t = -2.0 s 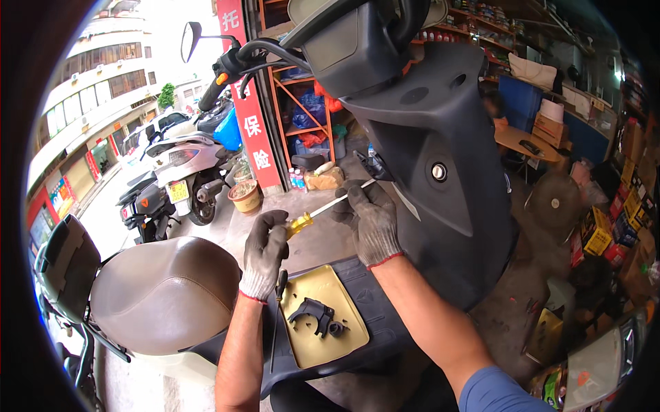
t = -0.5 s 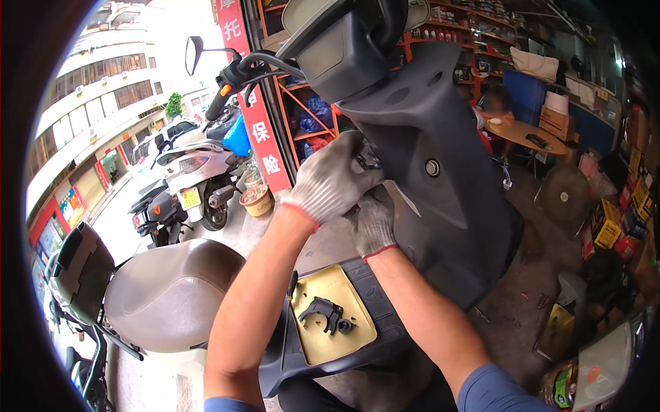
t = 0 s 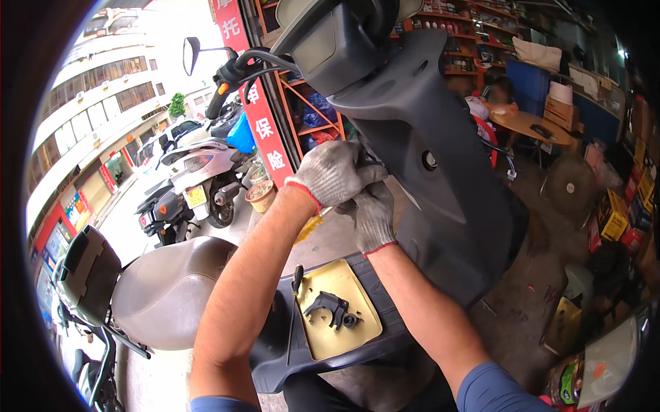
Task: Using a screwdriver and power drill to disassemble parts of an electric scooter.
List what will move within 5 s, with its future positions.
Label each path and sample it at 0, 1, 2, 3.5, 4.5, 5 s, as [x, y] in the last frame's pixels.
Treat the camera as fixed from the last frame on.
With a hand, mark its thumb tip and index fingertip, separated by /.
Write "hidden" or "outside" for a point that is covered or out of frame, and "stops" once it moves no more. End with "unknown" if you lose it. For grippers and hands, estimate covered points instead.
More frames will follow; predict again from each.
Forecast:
yellow-handled screwdriver: [312, 225] [365, 319] [421, 366] [508, 358] [488, 380] [481, 387]
small black plastic hook bracket: [369, 162] [336, 254] [347, 282] [337, 286] stops
left hand: [374, 176]/[360, 163] [329, 259]/[333, 258] [341, 271]/[347, 283] [408, 72]/[402, 35] [169, 38]/[185, 26] unknown
right hand: [347, 179]/[350, 167] [337, 273]/[340, 270] [397, 326]/[399, 333] [499, 328]/[494, 328] [465, 372]/[464, 372] [489, 359]/[487, 362]

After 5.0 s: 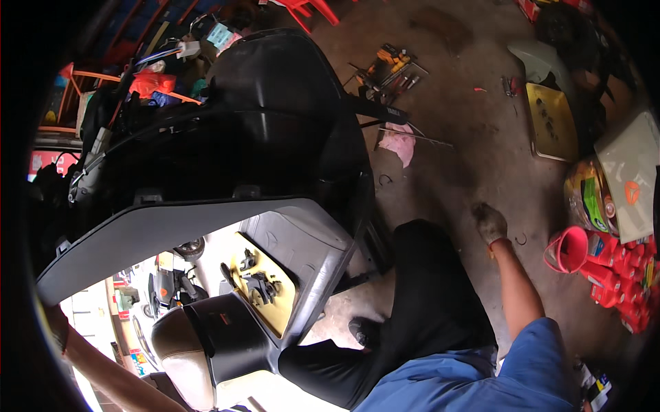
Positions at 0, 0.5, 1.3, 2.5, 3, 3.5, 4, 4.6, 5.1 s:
yellow-handled screwdriver: [489, 245] [422, 260] [329, 289] [337, 278] [333, 277] [341, 307] [507, 210] [520, 216] hidden
right hand: [479, 208]/[480, 210] [422, 226]/[416, 231] [343, 248]/[344, 251] [352, 236]/[355, 235] [349, 240]/[353, 241] [341, 294]/[343, 299] [504, 196]/[500, 198] [516, 221]/[516, 213] [500, 233]/[501, 222]

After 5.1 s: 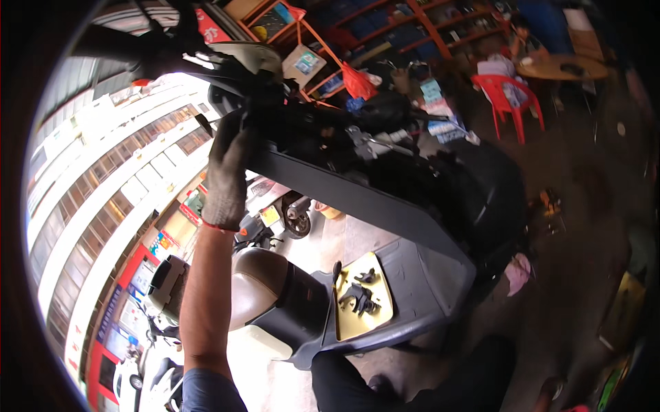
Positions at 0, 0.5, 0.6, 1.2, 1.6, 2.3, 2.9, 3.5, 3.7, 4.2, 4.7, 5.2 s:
dark grey scooter leg shield panel: [366, 206] [366, 206] [366, 206] [366, 206] [366, 206] [366, 206] [366, 206] [318, 188] [323, 194] [304, 169] [295, 187] [306, 198]
left hand: [244, 132]/[248, 110] [257, 127]/[249, 95] [268, 115]/[253, 81] [271, 112]/[256, 85] [266, 124]/[271, 94] [289, 123]/[280, 96] [305, 172]/[282, 170] [282, 209]/[265, 209] [282, 216]/[265, 218] [269, 227]/[263, 238] [254, 225]/[254, 238] [242, 225]/[241, 241]
right hand: [532, 383]/[539, 375] [544, 322]/[551, 313] [537, 288]/[547, 273] [434, 208]/[422, 166] [494, 263]/[484, 226] [602, 374]/[594, 367] [603, 390]/[604, 389] [554, 164]/[538, 165] [467, 103]/[452, 107] [309, 105]/[289, 107] [298, 129]/[291, 138] [296, 145]/[297, 147]

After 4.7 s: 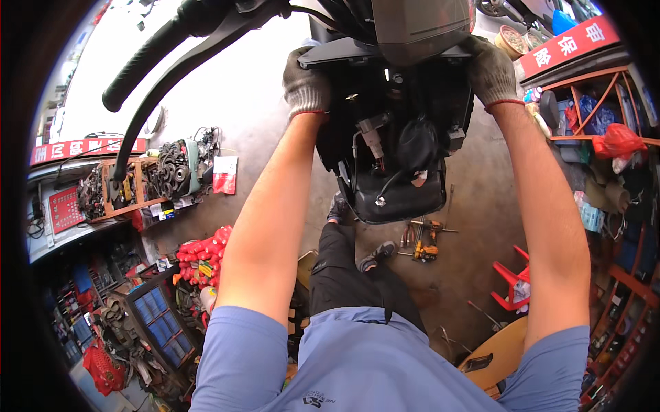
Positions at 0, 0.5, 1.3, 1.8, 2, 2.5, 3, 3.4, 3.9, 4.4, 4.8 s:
dark grey scooter leg shield panel: [382, 57] [384, 60] [358, 67] [364, 67] [304, 70] stops
scooter handlebar with display and mirrors: [382, 19] [382, 19] [382, 19] [382, 19] [382, 19] outside [186, 9] outside outside stops
left hand: [314, 53]/[312, 50] [320, 34]/[316, 33] [313, 28]/[311, 32] [319, 35]/[312, 34] [325, 37]/[314, 26] [104, 89]/[109, 49] [102, 99]/[110, 68] [172, 79]/[206, 43] [404, 67]/[412, 69] [420, 80]/[419, 79] [394, 63]/[404, 73]
right hand: [470, 49]/[461, 40] [467, 42]/[470, 41] [471, 38]/[474, 35] [469, 48]/[471, 46] [476, 96]/[482, 85] [424, 112]/[436, 92] [426, 113]/[438, 95] [466, 199]/[474, 189] [454, 272]/[457, 266] [434, 308]/[436, 304] [437, 292]/[438, 287]

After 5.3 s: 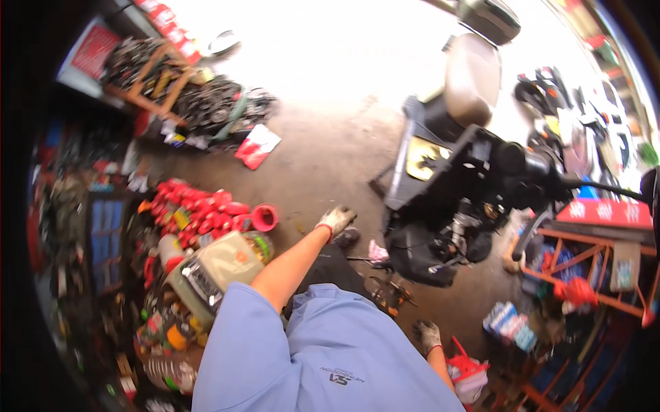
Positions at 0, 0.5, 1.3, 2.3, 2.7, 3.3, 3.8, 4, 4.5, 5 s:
steel wrench: hidden hidden hidden hidden [134, 61] [146, 112] [168, 126] [161, 111] hidden hidden
left hand: [352, 213]/[348, 218] [270, 222]/[270, 226] [218, 183]/[220, 185] [163, 192]/[168, 193] [157, 181]/[161, 182] [144, 105]/[149, 104] [167, 123]/[167, 129] [163, 107]/[162, 111] [176, 98]/[175, 99] [175, 96]/[176, 94]
right hand: [418, 322]/[416, 319] [391, 260]/[393, 255] [334, 148]/[338, 147] [127, 76]/[134, 70] [133, 67]/[136, 66] [155, 112]/[158, 112] [218, 122]/[218, 123] [236, 129]/[236, 130] [213, 142]/[212, 142] [211, 143]/[210, 144]

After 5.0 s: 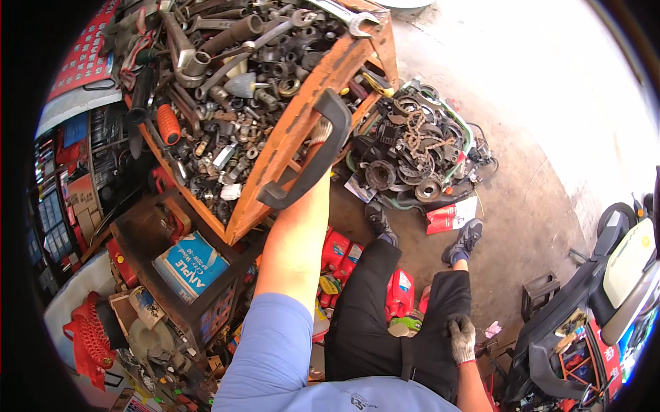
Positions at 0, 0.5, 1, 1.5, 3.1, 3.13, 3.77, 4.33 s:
steel wrench: hidden hidden [352, 170] [500, 337] outside outside hidden hidden
steel socket: hidden hidden [374, 164] [511, 352] hidden hidden hidden hidden
left hand: [340, 109]/[340, 101] [355, 106]/[350, 103] [370, 168]/[373, 172] [502, 354]/[509, 345] outside outside [491, 404]/[491, 401] [463, 379]/[461, 376]
right hand: [452, 322]/[449, 319] [455, 325]/[453, 321] [463, 314]/[463, 308] [500, 369]/[522, 354] [497, 411]/[499, 408] [497, 410]/[499, 407] [465, 380]/[466, 378] [478, 349]/[480, 348]

